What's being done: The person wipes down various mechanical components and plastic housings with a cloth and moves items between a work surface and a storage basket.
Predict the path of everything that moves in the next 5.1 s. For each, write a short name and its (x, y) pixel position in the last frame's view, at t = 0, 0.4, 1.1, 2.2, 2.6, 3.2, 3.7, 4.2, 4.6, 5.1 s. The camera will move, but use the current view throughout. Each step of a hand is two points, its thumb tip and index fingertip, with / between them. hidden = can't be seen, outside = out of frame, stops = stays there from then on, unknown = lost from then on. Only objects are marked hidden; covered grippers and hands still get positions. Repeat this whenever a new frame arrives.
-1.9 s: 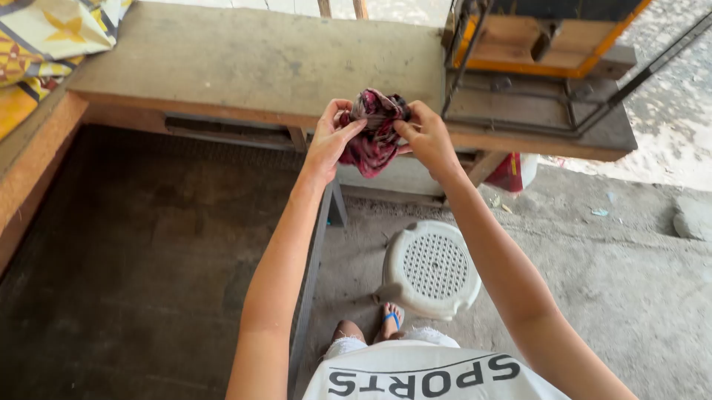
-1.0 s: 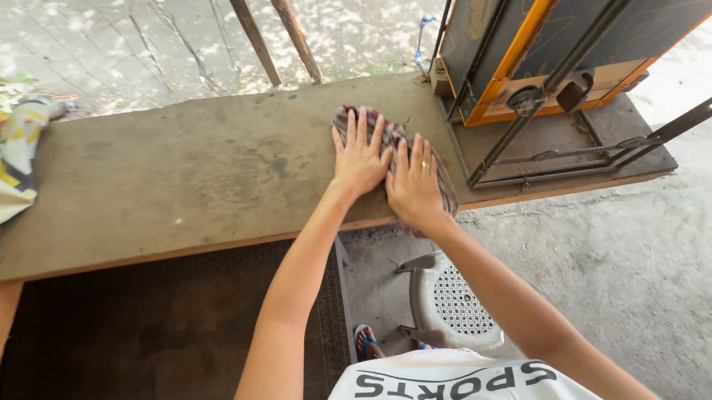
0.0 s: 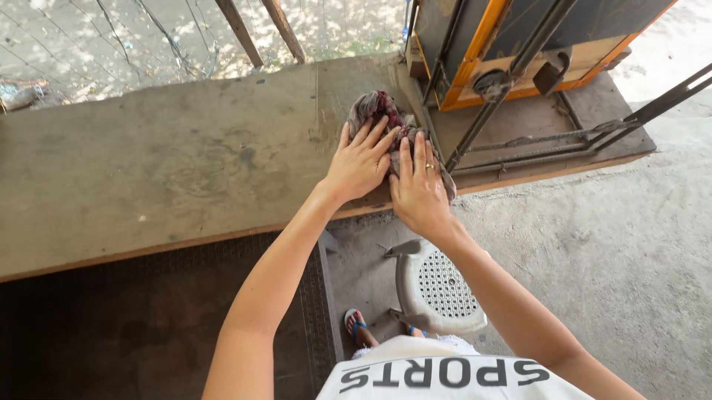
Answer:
maroon and grey rag: (392, 131) (393, 89) (366, 126) (285, 211) (262, 126) (284, 160) (300, 153) (295, 144) (286, 170) (267, 167)
left hand: (388, 156)/(395, 128) (390, 80)/(396, 59) (364, 136)/(360, 109) (298, 214)/(264, 188) (270, 125)/(254, 104) (291, 176)/(278, 149) (305, 160)/(291, 136) (296, 144)/(284, 126) (295, 184)/(277, 158) (269, 172)/(250, 150)
right hand: (392, 178)/(408, 140) (370, 109)/(395, 75) (365, 152)/(370, 116) (294, 221)/(278, 188) (270, 125)/(264, 101) (301, 175)/(290, 145) (309, 155)/(301, 126) (301, 140)/(296, 115) (302, 181)/(291, 151) (273, 166)/(259, 139)

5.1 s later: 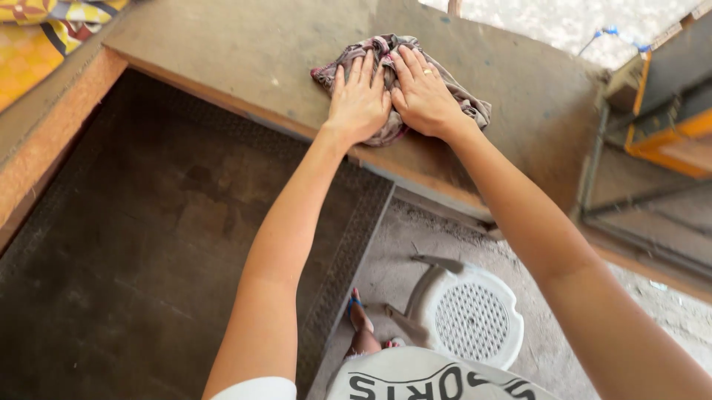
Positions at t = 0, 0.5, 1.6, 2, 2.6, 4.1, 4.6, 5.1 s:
maroon and grey rag: (392, 87) (377, 48) (314, 45) (254, 38) (212, 65) stops
yellow and red patterned sheet: (44, 39) (44, 39) (44, 39) (44, 39) (44, 39) outside outside outside
left hand: (386, 94)/(379, 62) (379, 50)/(364, 20) (304, 51)/(280, 17) (235, 77)/(206, 43) outside outside outside outside
right hand: (396, 90)/(396, 54) (388, 43)/(388, 16) (309, 42)/(299, 5) (241, 30)/outside outside outside outside outside

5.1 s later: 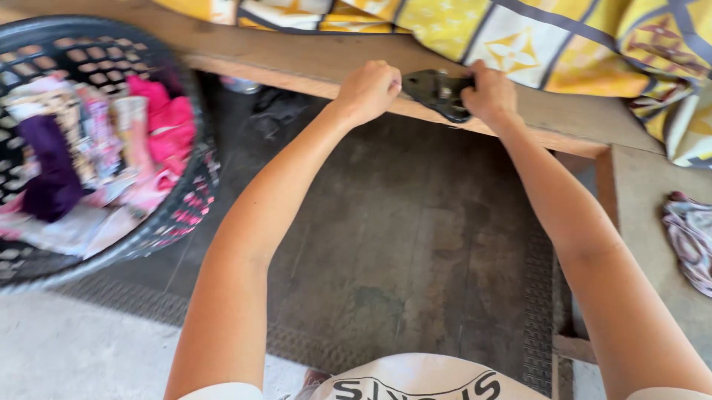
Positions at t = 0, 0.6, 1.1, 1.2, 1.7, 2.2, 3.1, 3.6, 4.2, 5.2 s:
black triangular metal bracket: (441, 93) (245, 153) outside outside outside outside (132, 218) (256, 249) (290, 257) (301, 247)
black toolbox with white lid: hidden hidden hidden hidden hidden (273, 233) (273, 233) (273, 233) (276, 224) (280, 217)
left hand: (395, 86)/(395, 87) (182, 158)/(184, 151) outside outside outside outside (105, 214)/(121, 203) (210, 228)/(211, 227) (270, 234)/(276, 227) (275, 244)/(274, 238)
right hand: (470, 89)/(472, 71) (268, 143)/(259, 126) outside unknown

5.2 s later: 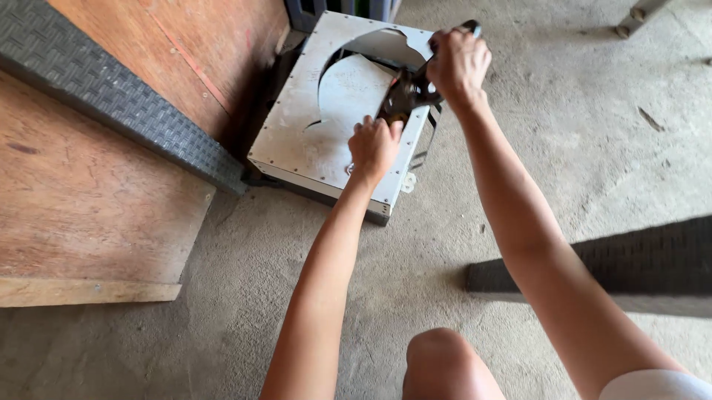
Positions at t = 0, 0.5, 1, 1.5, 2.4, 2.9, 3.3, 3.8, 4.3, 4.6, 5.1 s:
black triangular metal bracket: (417, 84) (459, 100) (331, 153) hidden hidden hidden hidden hidden hidden hidden hidden
black toolbox with white lid: (345, 111) (336, 116) (313, 121) (328, 151) (347, 110) (379, 166) (430, 235) (16, 311) stops
left hand: (398, 134)/(383, 137) (329, 74)/(330, 71) (287, 40)/(289, 34) (306, 70)/(297, 75) (400, 145)/(391, 118) (413, 171)/(404, 147) (397, 229)/(395, 219) (388, 232)/(385, 215) (87, 392)/(96, 342) unknown
right hand: (446, 57)/(437, 46) (490, 91)/(489, 77) (340, 140)/(333, 123) (320, 131)/(320, 124) (445, 118)/(445, 101) (418, 138)/(418, 124) (453, 180)/(467, 154) (416, 206)/(430, 175) outside/(63, 394) unknown

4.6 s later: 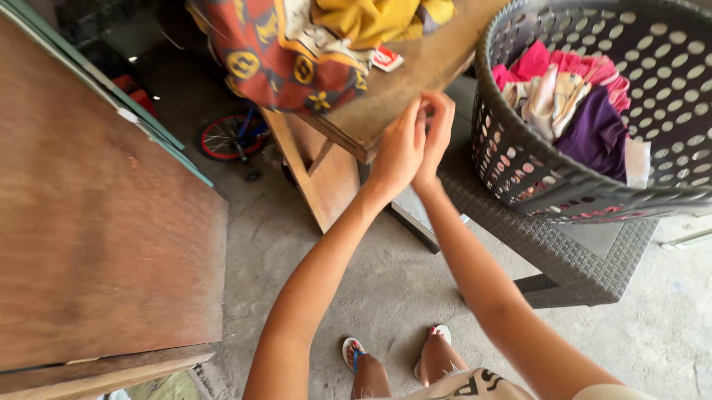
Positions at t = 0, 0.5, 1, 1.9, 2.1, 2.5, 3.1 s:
yellow and red patterned sheet: (317, 44) outside outside outside outside outside outside
red and white toothpaste tube: (385, 58) (385, 58) (385, 58) (385, 58) (385, 58) (386, 61) (378, 18)
left hand: (420, 118)/(421, 100) (327, 30)/(330, 27) outside (342, 7)/(341, 10) (357, 40)/(355, 43) (372, 60)/(389, 49) (376, 38)/outside
right hand: (414, 114)/(421, 97) outside unknown

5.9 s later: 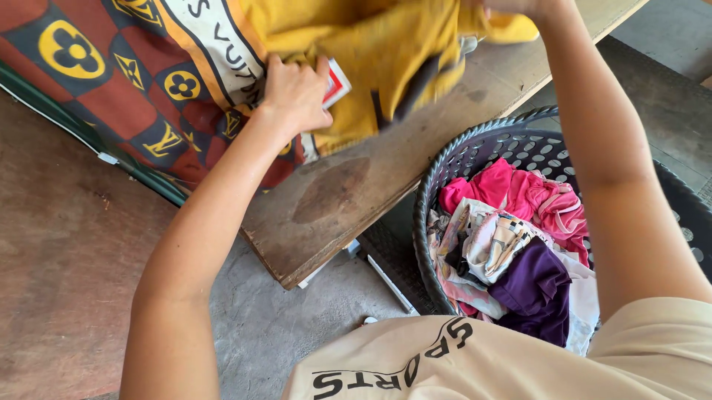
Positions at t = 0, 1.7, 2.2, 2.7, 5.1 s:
yellow and red patterned sheet: (311, 50) (283, 160) (283, 160) hidden hidden
red and white toothpaste tube: (332, 84) (484, 270) outside outside outside
left hand: (316, 116)/(315, 56) (432, 128)/(417, 135) outside outside outside
right hand: (472, 20)/(468, 12) (487, 245)/(482, 220) outside outside outside

